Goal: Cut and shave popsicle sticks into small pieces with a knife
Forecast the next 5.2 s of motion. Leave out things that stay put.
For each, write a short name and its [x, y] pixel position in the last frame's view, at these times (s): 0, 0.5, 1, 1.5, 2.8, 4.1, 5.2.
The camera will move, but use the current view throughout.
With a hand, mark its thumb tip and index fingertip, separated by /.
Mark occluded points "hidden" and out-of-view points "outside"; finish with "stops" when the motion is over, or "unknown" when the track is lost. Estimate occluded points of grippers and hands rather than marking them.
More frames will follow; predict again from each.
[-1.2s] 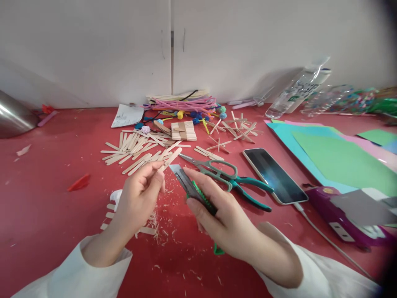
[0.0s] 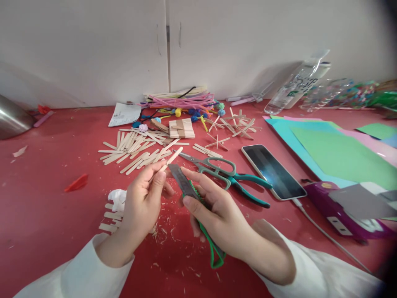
green and black utility knife: [195, 202] [198, 203] [197, 202] [196, 202] [198, 212] [192, 205] [192, 203]
left hand: [167, 170]/[169, 166] [166, 169]/[170, 178] [165, 170]/[168, 171] [162, 167]/[167, 176] [160, 167]/[155, 187] [164, 170]/[168, 176] [163, 171]/[167, 177]

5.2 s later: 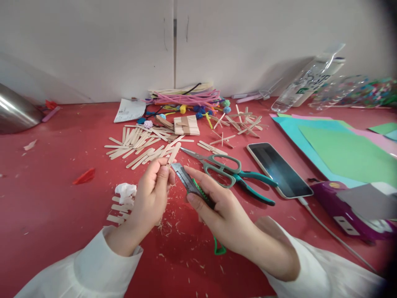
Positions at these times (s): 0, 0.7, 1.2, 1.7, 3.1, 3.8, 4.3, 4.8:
green and black utility knife: [198, 197] [198, 199] [199, 204] [197, 202] [208, 170] [214, 175] [214, 179] [214, 175]
wooden popsicle stick: [172, 156] [173, 158] [172, 160] [172, 159] [185, 165] [194, 170] [195, 170] [188, 164]
left hand: [169, 165]/[173, 171] [169, 166]/[173, 171] [166, 162]/[169, 171] [169, 161]/[170, 169] [183, 174]/[191, 170] [192, 182]/[202, 179] [189, 181]/[195, 168] [187, 176]/[188, 181]
right hand: [191, 197]/[183, 171] [190, 196]/[182, 169] [189, 200]/[179, 172] [190, 200]/[180, 173] [193, 178]/[201, 173] [194, 172]/[204, 171] [196, 172]/[201, 174] [198, 165]/[205, 170]

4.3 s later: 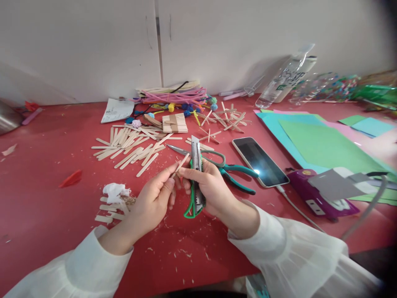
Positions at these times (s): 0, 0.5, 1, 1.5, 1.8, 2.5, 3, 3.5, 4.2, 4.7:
green and black utility knife: [196, 174] [197, 170] [197, 165] [202, 158] [193, 162] [192, 162] [204, 156] [188, 182] [186, 187] [187, 192]
wooden popsicle stick: [180, 166] [173, 161] [179, 170] [177, 164] [177, 166] [178, 170] [182, 168] [159, 152] [162, 154] [162, 157]
left hand: [174, 178]/[181, 165] [171, 172]/[173, 178] [176, 174]/[171, 185] [170, 174]/[174, 170] [174, 176]/[180, 165] [175, 177]/[180, 170] [177, 178]/[175, 182] [163, 166]/[162, 169] [161, 166]/[159, 171] [160, 169]/[159, 174]
right hand: [179, 168]/[184, 170] [181, 162]/[189, 166] [176, 167]/[188, 166] [187, 164]/[191, 160] [181, 169]/[185, 164] [179, 175]/[185, 173] [188, 159]/[194, 154] [183, 184]/[172, 169] [186, 189]/[171, 166] [184, 193]/[169, 169]

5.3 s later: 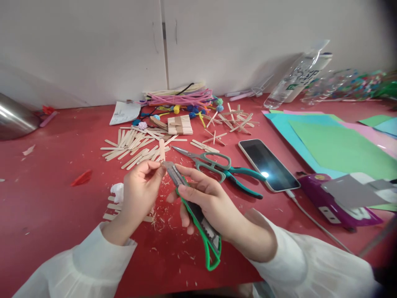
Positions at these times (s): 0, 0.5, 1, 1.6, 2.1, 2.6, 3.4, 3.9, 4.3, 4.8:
green and black utility knife: [194, 207] [189, 191] [192, 194] [189, 190] [191, 191] [191, 191] [192, 193] [191, 193] [192, 196] [191, 189]
right hand: [178, 187]/[170, 169] [186, 191]/[172, 168] [185, 194]/[173, 170] [184, 191]/[173, 165] [186, 191]/[172, 167] [187, 192]/[174, 168] [188, 193]/[174, 168] [185, 191]/[172, 167] [191, 193]/[173, 170] [186, 188]/[172, 165]

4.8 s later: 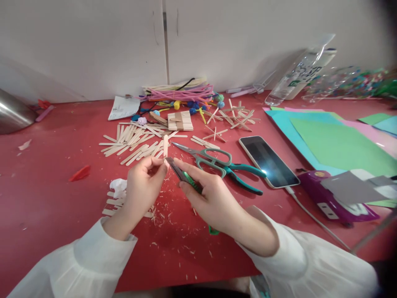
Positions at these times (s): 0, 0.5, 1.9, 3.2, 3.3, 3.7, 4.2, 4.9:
green and black utility knife: [192, 185] [193, 185] [195, 184] [190, 201] [190, 189] [192, 184] [193, 192] [191, 191]
right hand: [186, 184]/[173, 160] [188, 186]/[174, 161] [191, 185]/[176, 161] [179, 184]/[170, 160] [183, 183]/[175, 156] [187, 187]/[173, 162] [184, 192]/[174, 164] [181, 182]/[174, 157]

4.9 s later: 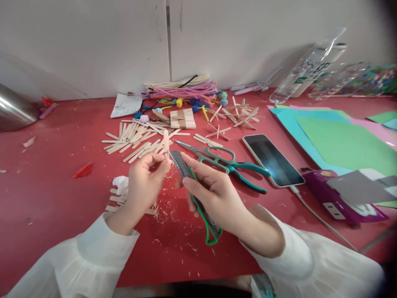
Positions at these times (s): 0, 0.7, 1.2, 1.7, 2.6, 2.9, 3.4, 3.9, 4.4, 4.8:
green and black utility knife: [194, 189] [195, 196] [199, 196] [195, 184] [197, 185] [193, 185] [197, 183] [200, 156] [199, 166] [197, 166]
wooden popsicle stick: [166, 145] [169, 150] [167, 144] [168, 146] [177, 151] [175, 152] [174, 152] [177, 153] [181, 161] [165, 153]
left hand: [170, 160]/[167, 165] [169, 164]/[167, 170] [170, 158]/[168, 163] [171, 161]/[167, 166] [172, 164]/[170, 168] [173, 165]/[170, 170] [172, 164]/[170, 169] [176, 169]/[174, 165] [181, 172]/[179, 172] [169, 161]/[165, 161]
right hand: [184, 180]/[177, 155] [184, 188]/[177, 162] [187, 175]/[176, 156] [188, 182]/[177, 156] [190, 182]/[178, 161] [193, 186]/[180, 162] [193, 181]/[180, 158] [182, 146]/[188, 151] [180, 155]/[185, 160] [188, 166]/[183, 148]

